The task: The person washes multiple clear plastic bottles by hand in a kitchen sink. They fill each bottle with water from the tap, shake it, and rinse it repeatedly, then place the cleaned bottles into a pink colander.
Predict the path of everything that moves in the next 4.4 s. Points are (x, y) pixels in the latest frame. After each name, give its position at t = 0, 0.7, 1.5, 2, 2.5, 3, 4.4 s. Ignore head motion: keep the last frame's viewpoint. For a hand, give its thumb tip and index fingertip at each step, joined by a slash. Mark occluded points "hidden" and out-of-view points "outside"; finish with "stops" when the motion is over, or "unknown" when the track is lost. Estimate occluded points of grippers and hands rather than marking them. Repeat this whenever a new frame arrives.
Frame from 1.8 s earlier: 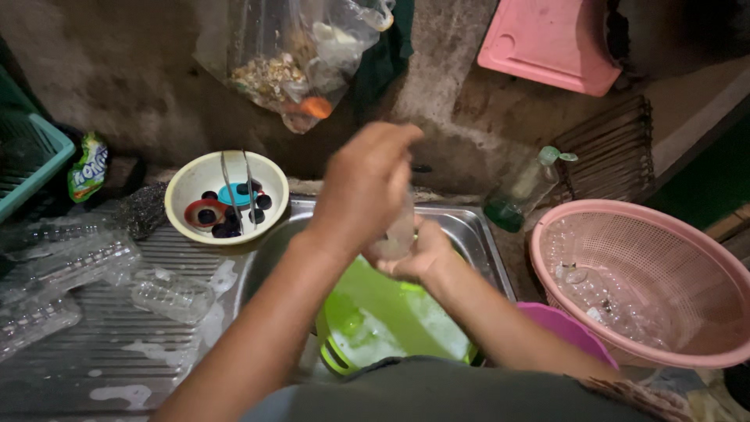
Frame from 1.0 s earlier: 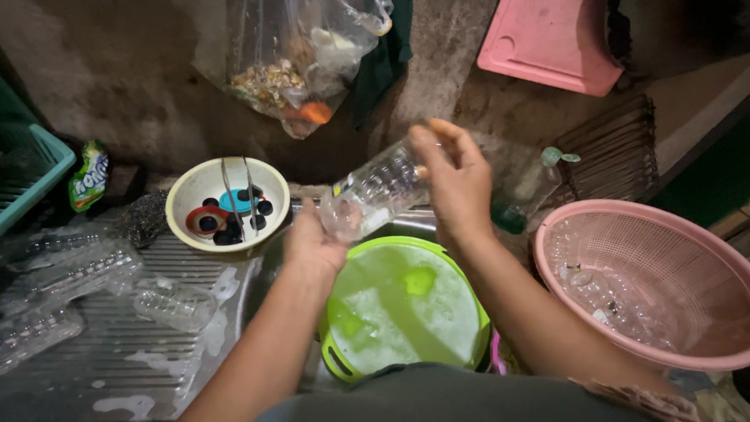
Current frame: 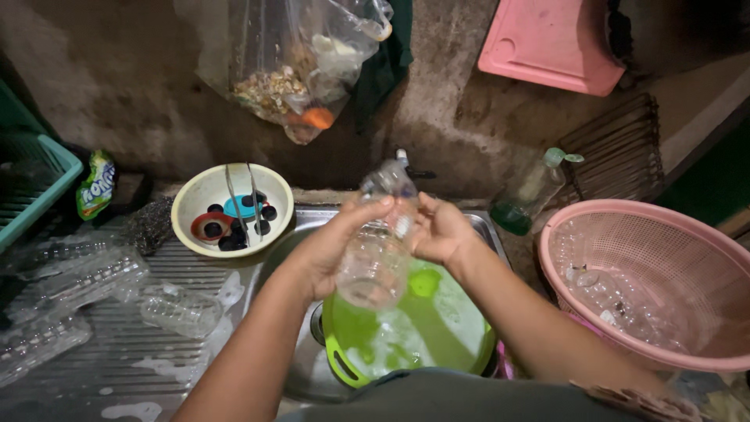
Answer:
clear plastic bottle with small label: (380, 240) (361, 229) (387, 259) (387, 260) (393, 253) (391, 256) (404, 213)
left hand: (385, 201)/(388, 199) (347, 194)/(397, 210) (381, 226)/(387, 239) (401, 274)/(384, 262) (404, 261)/(387, 246) (406, 261)/(387, 247) (375, 219)/(358, 206)
right hand: (422, 195)/(398, 201) (410, 201)/(393, 200) (387, 193)/(384, 193) (426, 184)/(429, 172) (423, 186)/(424, 179) (422, 188)/(423, 181) (441, 155)/(441, 165)

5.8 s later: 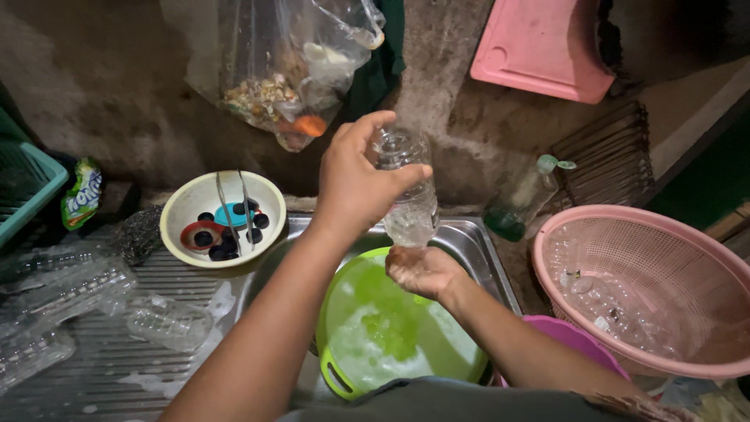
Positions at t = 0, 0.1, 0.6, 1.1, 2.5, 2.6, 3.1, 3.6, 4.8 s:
clear plastic bottle with small label: (407, 190) (404, 186) (356, 224) (387, 245) (397, 261) (395, 263) (384, 234) (404, 218) (702, 260)
left hand: (423, 172)/(391, 118) (421, 167)/(387, 113) (381, 211)/(352, 164) (408, 221)/(388, 190) (410, 234)/(391, 229) (409, 235)/(389, 227) (401, 219)/(381, 190) (423, 208)/(400, 160) (703, 234)/(670, 221)
right hand: (401, 245)/(398, 245) (404, 243)/(402, 243) (414, 190)/(399, 198) (404, 179)/(395, 175) (420, 186)/(424, 185) (422, 189)/(426, 189) (412, 185)/(415, 171) (404, 227)/(415, 152) (692, 268)/outside

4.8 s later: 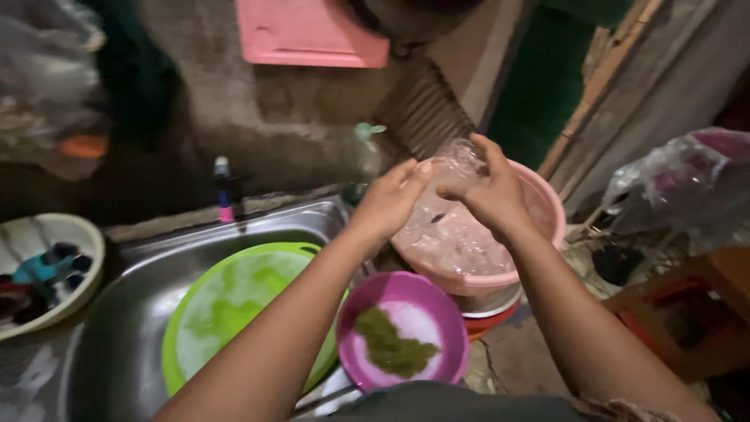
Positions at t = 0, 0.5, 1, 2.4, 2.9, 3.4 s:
clear plastic bottle with small label: (451, 185) (476, 214) hidden hidden hidden hidden
left hand: (428, 168)/(422, 162) (467, 184)/(467, 187) (421, 193)/(411, 188) outside outside outside
right hand: (443, 195)/(476, 141) (463, 229)/(487, 184) (422, 212)/(429, 180) outside outside outside/(57, 412)

